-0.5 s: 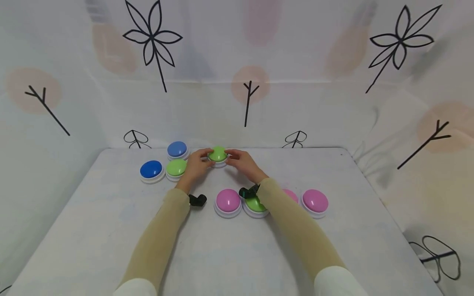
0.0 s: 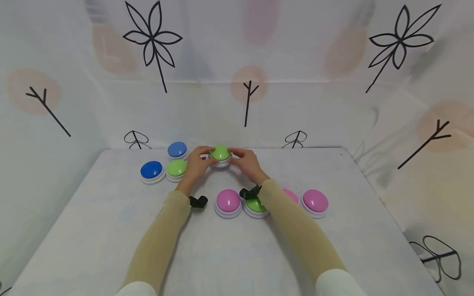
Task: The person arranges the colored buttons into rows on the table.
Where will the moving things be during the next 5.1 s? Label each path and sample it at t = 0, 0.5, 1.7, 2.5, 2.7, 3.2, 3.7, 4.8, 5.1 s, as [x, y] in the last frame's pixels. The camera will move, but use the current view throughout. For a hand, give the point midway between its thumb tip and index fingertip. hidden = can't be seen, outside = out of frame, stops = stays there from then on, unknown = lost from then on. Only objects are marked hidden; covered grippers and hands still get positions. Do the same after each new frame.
green button with white base: [220, 155] [223, 152] [230, 166] [232, 183] [233, 189] [232, 204] [230, 216] [230, 233] [229, 233]
left hand: [223, 154] [227, 152] [232, 165] [233, 183] [231, 189] [232, 203] [230, 215] [230, 231] [229, 231]
right hand: [234, 155] [235, 152] [242, 167] [244, 184] [244, 191] [243, 205] [243, 218] [239, 235] [239, 236]

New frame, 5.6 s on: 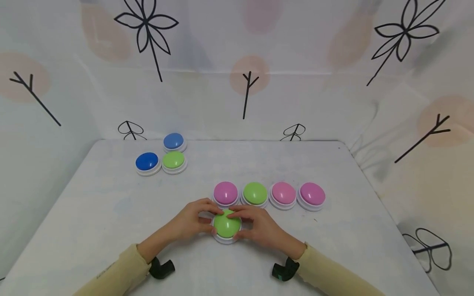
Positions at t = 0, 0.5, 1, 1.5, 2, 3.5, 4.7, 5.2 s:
left hand: [226, 224] [225, 221] [214, 205] [196, 182] [180, 169] [176, 163] stops
right hand: [237, 229] [238, 226] [239, 209] [231, 186] [211, 172] [186, 160] [187, 166] [186, 165]

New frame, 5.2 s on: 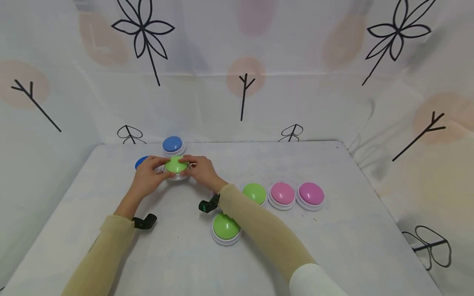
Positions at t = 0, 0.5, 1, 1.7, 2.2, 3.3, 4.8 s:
green button with white base: [176, 167] [180, 164] [186, 163] [201, 167] [217, 178] [250, 201] [258, 225]
left hand: [177, 167] [180, 164] [187, 165] [202, 169] [217, 179] [249, 203] [261, 222]
right hand: [185, 167] [187, 164] [194, 165] [209, 169] [226, 179] [259, 204] [267, 228]

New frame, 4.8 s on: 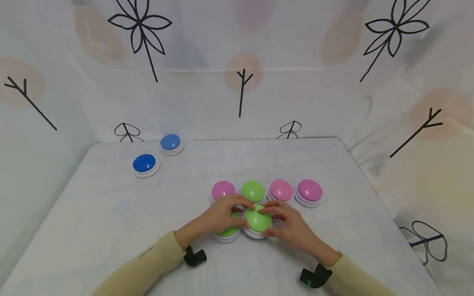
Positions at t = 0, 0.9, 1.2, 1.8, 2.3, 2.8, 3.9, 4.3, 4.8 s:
green button with white base: [258, 221] [262, 214] [263, 215] [263, 218] [263, 213] stops
left hand: [260, 219] [261, 221] [261, 222] [260, 221] [253, 214] [232, 198] [173, 171] [153, 165] [144, 161]
right hand: [266, 225] [268, 225] [268, 225] [268, 225] [267, 217] [264, 204] [202, 174] [177, 166] [160, 160]

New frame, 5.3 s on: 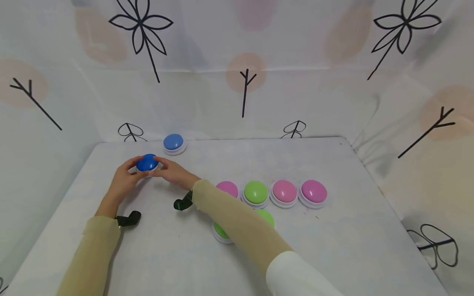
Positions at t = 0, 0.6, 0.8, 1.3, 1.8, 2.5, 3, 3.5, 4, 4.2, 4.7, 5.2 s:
dark blue button with white base: [147, 164] [148, 164] [148, 164] [153, 161] [161, 160] [177, 165] [190, 167] [201, 172] [214, 180] [219, 183] [234, 191] [249, 200]
left hand: [149, 163] [150, 162] [152, 161] [156, 159] [163, 158] [179, 161] [192, 165] [203, 171] [215, 178] [220, 181] [234, 190] [250, 199]
right hand: [156, 165] [159, 165] [163, 164] [167, 159] [173, 158] [189, 162] [202, 167] [213, 171] [228, 178] [233, 180] [248, 189] [263, 199]

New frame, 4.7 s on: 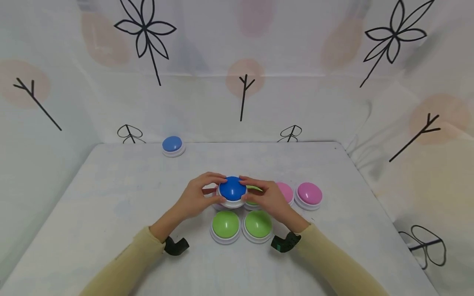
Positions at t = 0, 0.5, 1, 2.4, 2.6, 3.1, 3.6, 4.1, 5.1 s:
dark blue button with white base: [233, 191] [247, 200] [264, 206] [290, 224] stops
left hand: [233, 190] [249, 199] [266, 207] [290, 222] [290, 221] [290, 221] [290, 220] [277, 206] [197, 161]
right hand: [246, 190] [261, 199] [278, 206] [302, 225] [302, 224] [302, 223] [302, 216] [303, 200] [260, 167]

